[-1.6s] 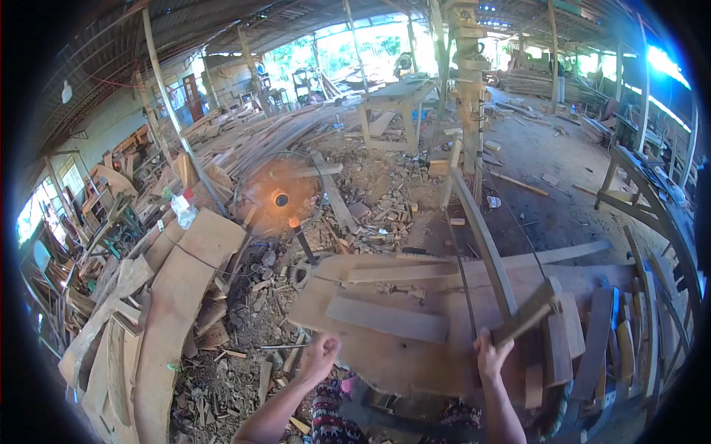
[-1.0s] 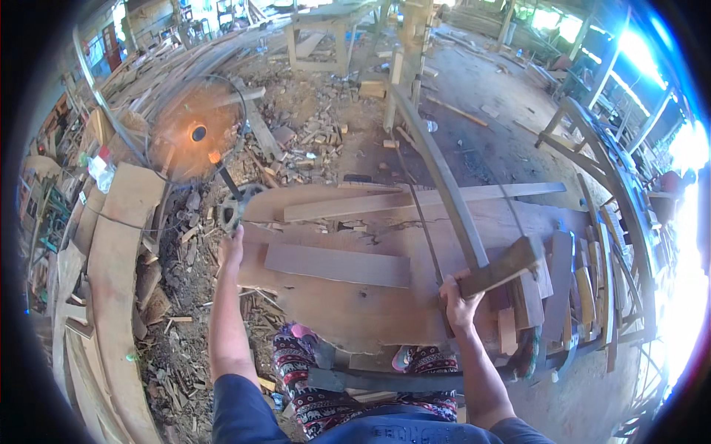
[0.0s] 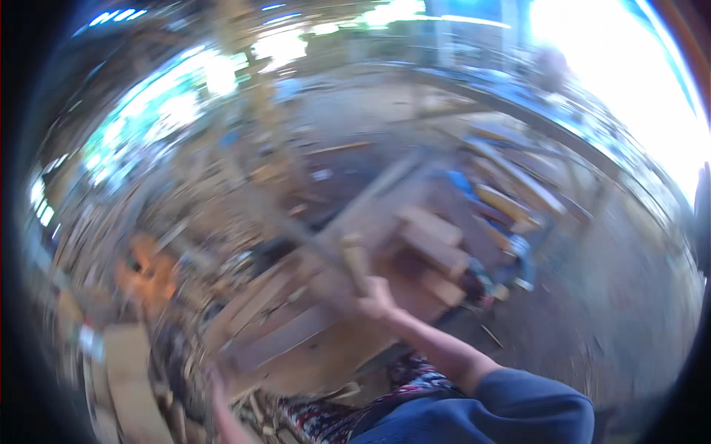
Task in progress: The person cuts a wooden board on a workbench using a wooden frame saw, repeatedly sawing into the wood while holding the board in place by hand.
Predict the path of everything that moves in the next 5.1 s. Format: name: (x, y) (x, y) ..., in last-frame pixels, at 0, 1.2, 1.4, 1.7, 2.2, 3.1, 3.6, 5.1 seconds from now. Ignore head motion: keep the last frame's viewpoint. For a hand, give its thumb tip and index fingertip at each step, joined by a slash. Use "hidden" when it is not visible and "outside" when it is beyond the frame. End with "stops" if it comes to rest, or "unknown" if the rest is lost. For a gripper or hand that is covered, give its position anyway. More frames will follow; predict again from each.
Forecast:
wooden frame saw: (291, 228) (322, 229) (323, 225) (328, 225) (331, 224) (334, 217) (325, 213) (317, 217)
short flat wooden board: (283, 339) (283, 339) (283, 339) (283, 339) (285, 333) (279, 297) (276, 305) (280, 297)
left hand: (262, 373)/(263, 373) (310, 325)/(309, 327) (311, 286)/(306, 284) (308, 284)/(294, 272) (338, 330)/(315, 309) (318, 287)/(295, 271) (320, 281)/(296, 270) (323, 276)/(301, 265)
right hand: (352, 300)/(354, 294) (375, 290)/(381, 296) (377, 289)/(381, 291) (382, 290)/(386, 293) (381, 285)/(384, 287) (381, 287)/(384, 290) (385, 285)/(388, 286) (384, 281)/(389, 282)

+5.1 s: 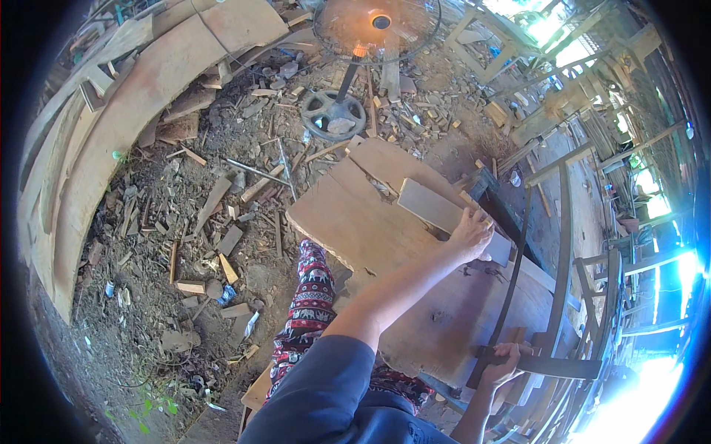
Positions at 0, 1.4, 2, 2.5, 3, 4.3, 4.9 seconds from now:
wooden frame saw: (563, 255) (534, 253) (550, 248) (559, 240) (554, 240) (565, 259) (559, 253)
short flat wooden board: (455, 221) (470, 229) (441, 255) (434, 255) stops
long narrow wooden strip: (528, 266) (528, 266) (528, 266) (522, 261) (515, 256) stops
left hand: (486, 258)/(487, 226) (480, 253)/(485, 218) (451, 284)/(460, 249) (480, 253)/(489, 222) (489, 247)/(495, 225) (498, 247)/(499, 225) (504, 237)/(496, 215)
right hand: (515, 346)/(515, 350) (483, 351)/(484, 343) (502, 323)/(500, 326) (508, 323)/(501, 333) (507, 326)/(507, 334) (514, 336)/(514, 338) (508, 334)/(510, 335)

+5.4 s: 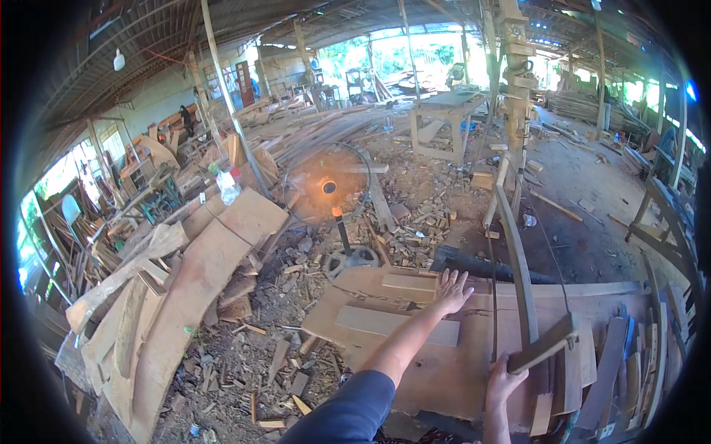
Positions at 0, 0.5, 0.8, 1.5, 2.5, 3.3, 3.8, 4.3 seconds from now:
left hand: (474, 290)/(466, 273) (455, 333)/(448, 309) stops
right hand: (507, 353)/(505, 361) (496, 351)/(500, 352) (499, 352)/(503, 350) (512, 350)/(511, 356) (518, 348)/(519, 350) (524, 347)/(527, 347) stops

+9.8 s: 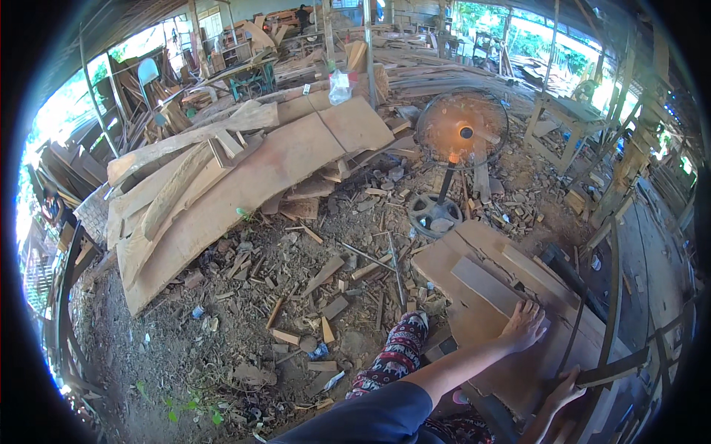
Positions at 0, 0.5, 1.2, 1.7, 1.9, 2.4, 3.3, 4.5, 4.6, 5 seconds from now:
wooden frame saw: (614, 294) (616, 295) (615, 296) (617, 296) (616, 297) (616, 294) (616, 296) (620, 303) (613, 304) (611, 312)
left hand: (544, 328)/(541, 311) (542, 327)/(540, 310) (542, 327)/(540, 310) (542, 327)/(541, 310) (543, 327)/(541, 310) (543, 328)/(541, 310) (543, 328)/(540, 310) (540, 327)/(539, 313) (532, 322)/(531, 316) (557, 312)/(561, 298)

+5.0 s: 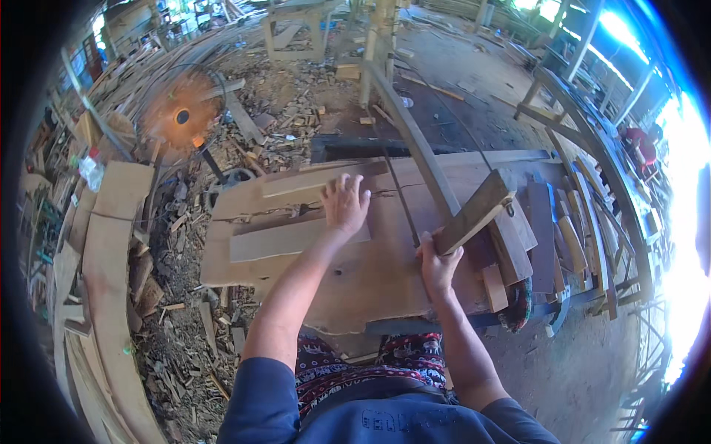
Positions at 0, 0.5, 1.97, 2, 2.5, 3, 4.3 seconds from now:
wooden frame saw: (420, 150) (422, 150) (426, 161) (425, 161) (418, 152) (407, 149) (409, 132)
left hand: (366, 193)/(357, 178) (364, 166)/(354, 158) (375, 166)/(356, 163) (374, 166)/(355, 162) (371, 166)/(354, 164) (368, 162)/(355, 164) (372, 159)/(359, 159)
right hand: (426, 234)/(429, 241) (423, 254)/(424, 259) (424, 258)/(423, 262) (423, 258)/(422, 263) (417, 231)/(418, 243) (414, 233)/(417, 245) (413, 212)/(416, 219)

